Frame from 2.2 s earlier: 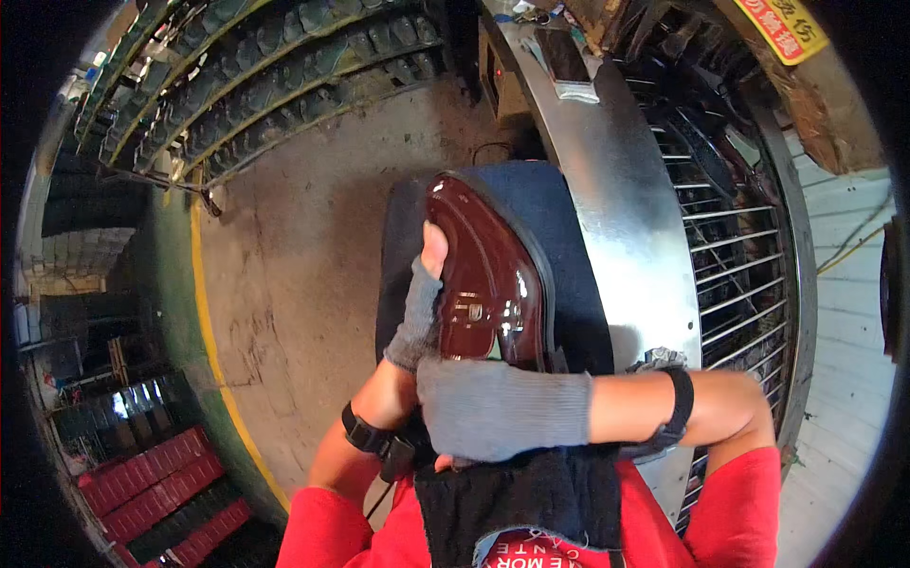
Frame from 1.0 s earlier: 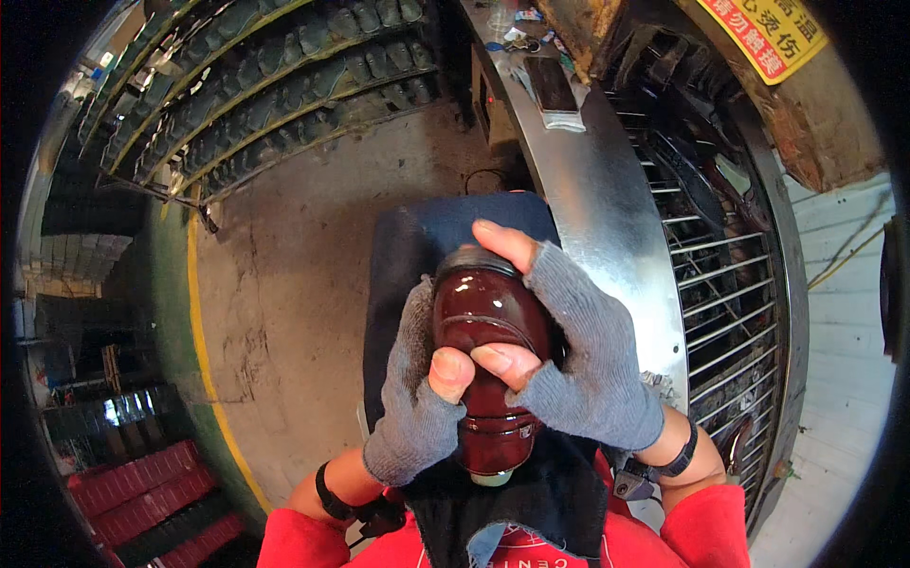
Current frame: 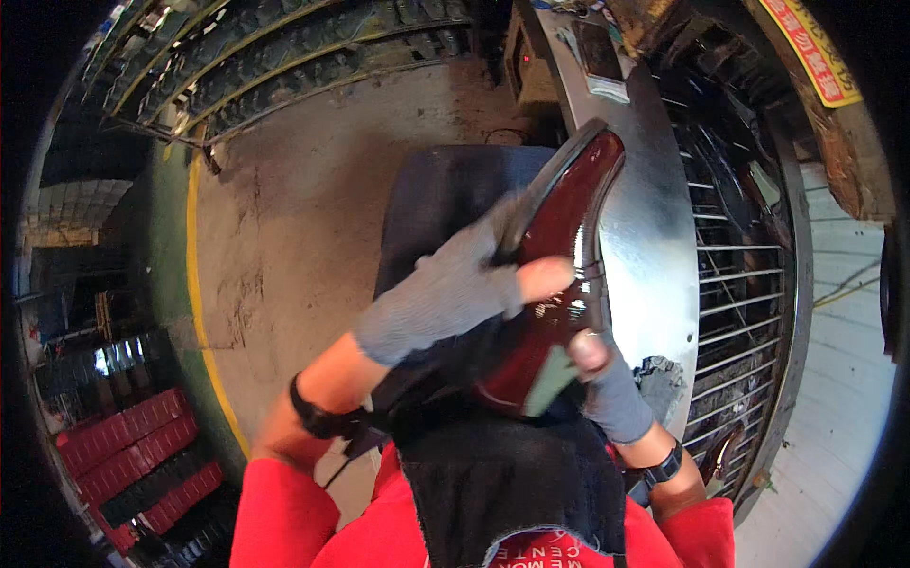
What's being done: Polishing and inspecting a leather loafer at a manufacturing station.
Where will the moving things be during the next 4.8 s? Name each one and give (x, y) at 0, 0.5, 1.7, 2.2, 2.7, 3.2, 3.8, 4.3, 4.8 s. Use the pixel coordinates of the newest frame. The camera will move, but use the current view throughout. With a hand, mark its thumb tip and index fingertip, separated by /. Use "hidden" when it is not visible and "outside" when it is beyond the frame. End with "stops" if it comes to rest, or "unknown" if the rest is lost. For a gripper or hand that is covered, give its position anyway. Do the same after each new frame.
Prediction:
burgundy leather loafer on green last: (557, 277) (495, 356) (503, 347) (527, 325) (536, 326) (518, 210) (467, 265) (485, 262) (497, 188)
left hand: (562, 249)/(556, 208) (503, 335)/(507, 309) (504, 300)/(489, 299) (544, 355)/(508, 302) (554, 347)/(521, 316) (525, 200)/(511, 198) (420, 88)/(462, 145) (446, 185)/(428, 129) (472, 238)/(470, 214)
right hand: (561, 342)/(557, 306) (551, 327)/(548, 307) (541, 290)/(536, 275) (534, 298)/(523, 290) (551, 340)/(539, 297) (542, 293)/(556, 236) (515, 358)/(511, 269) (523, 309)/(512, 277) (518, 204)/(510, 188)

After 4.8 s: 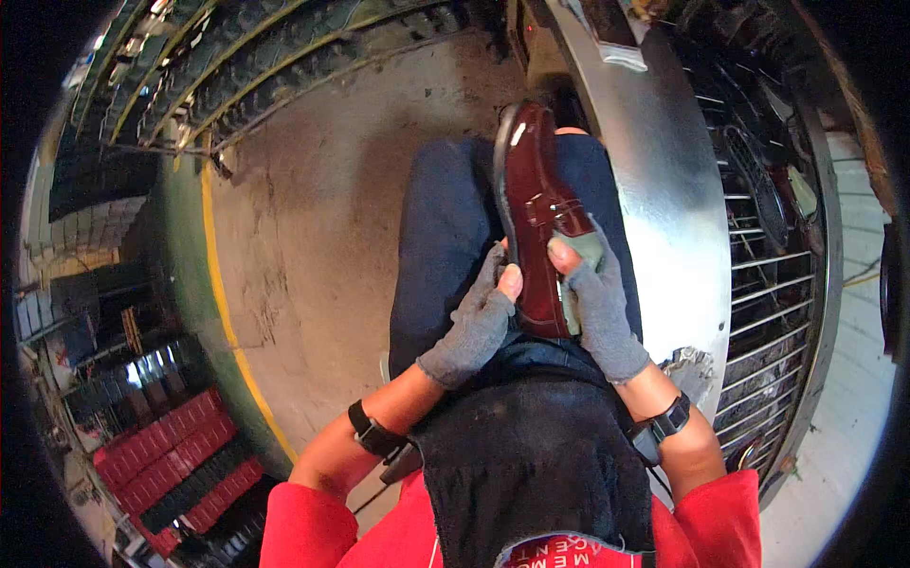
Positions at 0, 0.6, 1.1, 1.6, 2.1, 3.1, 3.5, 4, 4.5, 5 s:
burgundy leather loafer on green last: (540, 220) (757, 383) (759, 399) stops
burgundy leather loafer on green last: (799, 203) (799, 203) (799, 203) (799, 203) (776, 215) (615, 286) (584, 260) (557, 269) (550, 293) (524, 293)
black rubber shoe sole: (754, 185) (754, 185) (750, 190) (642, 226) (565, 242) (536, 245) (525, 216) (507, 242) (493, 249) (518, 222)
left hand: (515, 273)/(511, 237) (531, 225)/(549, 230) (533, 230)/(542, 231) (636, 243)/(634, 227) (529, 254)/(528, 254) (571, 197)/(548, 161) (504, 111)/(562, 106) (500, 127)/(579, 128) (558, 314)/(556, 173) (438, 387)/(433, 185)
right hand: (564, 243)/(553, 215) (750, 397)/(775, 388) (740, 225)/(744, 232) (764, 171)/(736, 173) (780, 199)/(773, 190) (665, 269)/(604, 258) (649, 239)/(575, 241) (614, 246)/(556, 239) (601, 277)/(533, 279) (654, 301)/(600, 287)

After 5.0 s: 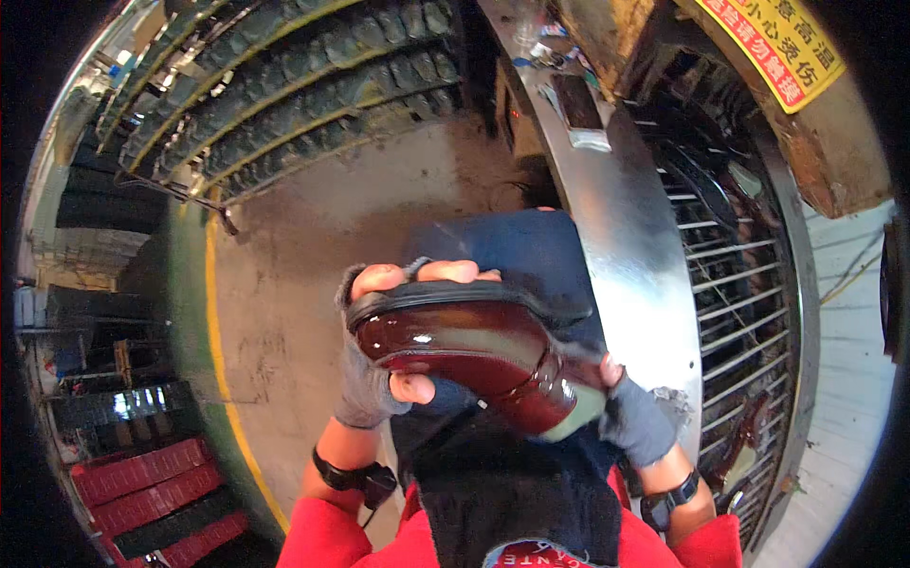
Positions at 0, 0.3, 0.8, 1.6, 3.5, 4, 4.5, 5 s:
burgundy leather loafer on green last: (483, 355) (586, 330) (567, 321) (562, 429) (483, 334) (503, 335) (539, 355) (529, 345)
black rubber shoe sole: (476, 294) (545, 298) (532, 304) (518, 428) (520, 274) (505, 236) (491, 363) (492, 364)
left hand: (406, 431)/(402, 264) (554, 317)/(540, 238) (532, 300)/(537, 270) (517, 341)/(529, 377) (406, 299)/(483, 269) (479, 319)/(457, 271) (518, 192)/(533, 237) (487, 219)/(505, 195)
right hand: (612, 356)/(565, 349) (607, 335)/(602, 269) (549, 358)/(562, 284) (541, 482)/(557, 380) (483, 361)/(522, 252) (508, 321)/(516, 214) (581, 293)/(511, 292) (570, 374)/(535, 350)

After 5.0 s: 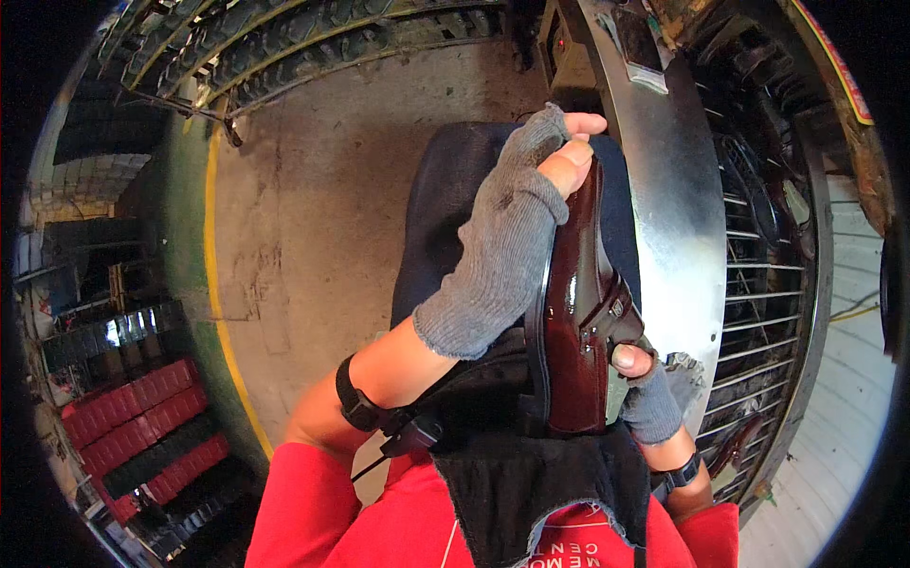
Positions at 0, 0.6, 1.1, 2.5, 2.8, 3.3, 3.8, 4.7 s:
burgundy leather loafer on green last: (583, 312) (521, 343) (540, 339) (535, 325) (578, 199) (554, 277) (577, 256) (754, 381)
black rubber shoe sole: (537, 327) (544, 290) (538, 280) (556, 266) (530, 156) (489, 282) (540, 226) hidden
left hand: (583, 152)/(597, 130) (556, 349)/(550, 313) (538, 290)/(526, 284) (580, 307)/(551, 281) (571, 209)/(550, 183) (484, 35)/(542, 159) (582, 199)/(560, 125) (516, 194)/(530, 201)
right hand: (617, 353)/(572, 312) (639, 283)/(638, 256) (571, 274)/(578, 275) (636, 244)/(633, 212) (592, 283)/(607, 202) (579, 337)/(568, 232) (595, 272)/(597, 233) (727, 237)/(737, 240)

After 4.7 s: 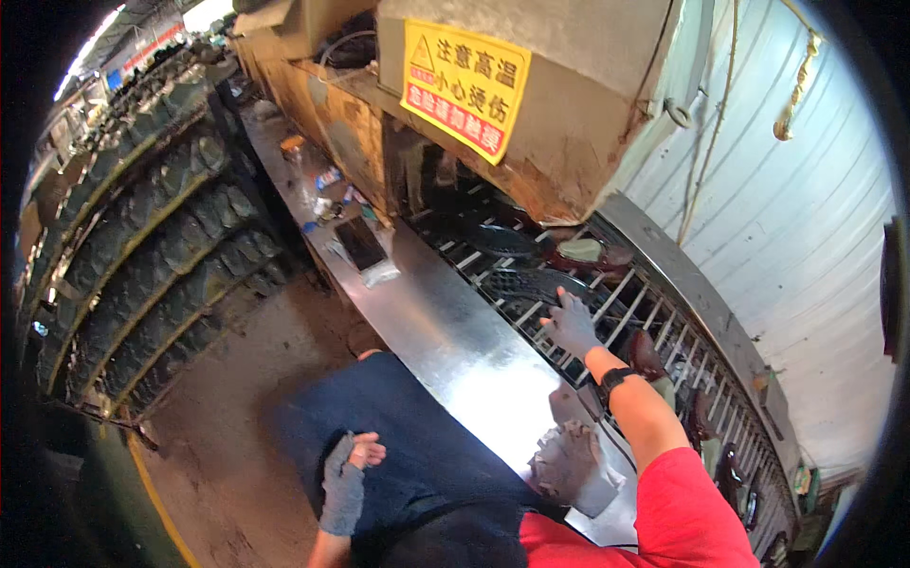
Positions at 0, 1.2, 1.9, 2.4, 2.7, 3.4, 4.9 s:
burgundy leather loafer on green last: (590, 256) (591, 278) (412, 450) (433, 417) (449, 411) (377, 442) (348, 466)
black rubber shoe sole: (529, 285) (403, 437) (379, 509) (398, 449) (402, 458) (330, 449) (336, 423)
left hand: (361, 444)/(375, 438) (397, 452)/(396, 443) (323, 424)/(351, 377) (386, 389)/(368, 366) (394, 396)/(384, 378) (289, 389)/(327, 347) (306, 506)/(261, 419)
right hand: (544, 321)/(555, 311) (600, 264)/(592, 266) (469, 403)/(425, 426) (449, 403)/(426, 414) (465, 375)/(416, 409) (411, 409)/(381, 427) (437, 421)/(421, 437)

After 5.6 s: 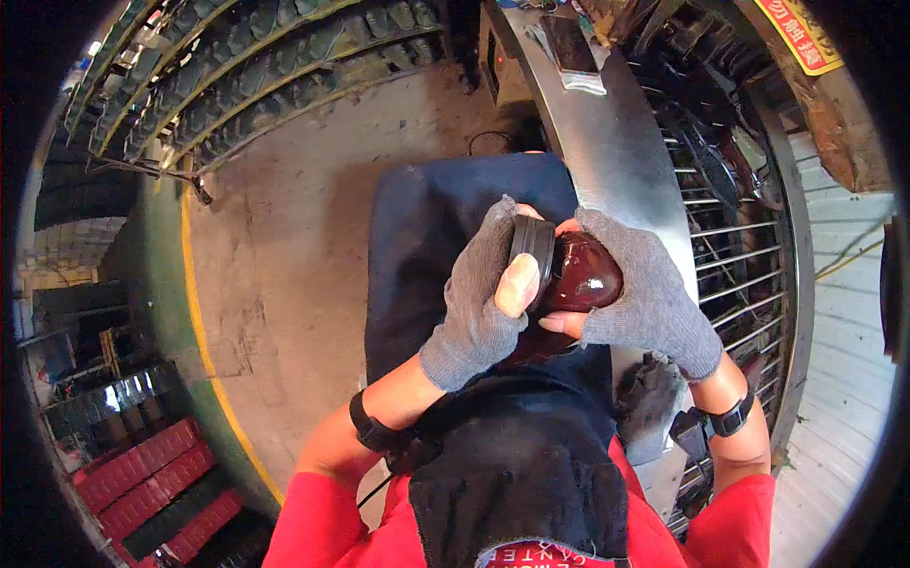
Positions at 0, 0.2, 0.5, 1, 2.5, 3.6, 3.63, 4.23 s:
burgundy leather loafer on green last: (573, 281) (560, 282) (562, 366) (569, 409) (482, 292) (469, 288) (482, 282) (490, 267)
black rubber shoe sole: (530, 258) (512, 268) (514, 357) (529, 411) (533, 275) (521, 237) (518, 207) (443, 216)
left hand: (529, 256)/(537, 224) (518, 283)/(515, 229) (514, 410)/(532, 295) (525, 320)/(534, 352) (398, 210)/(485, 213) (372, 248)/(468, 206) (387, 252)/(461, 206) (485, 272)/(431, 198)
right hand: (549, 328)/(565, 242) (529, 337)/(549, 250) (530, 432)/(553, 306) (547, 466)/(562, 350) (565, 301)/(570, 307) (494, 284)/(524, 142) (487, 286)/(521, 145) (537, 268)/(505, 216)

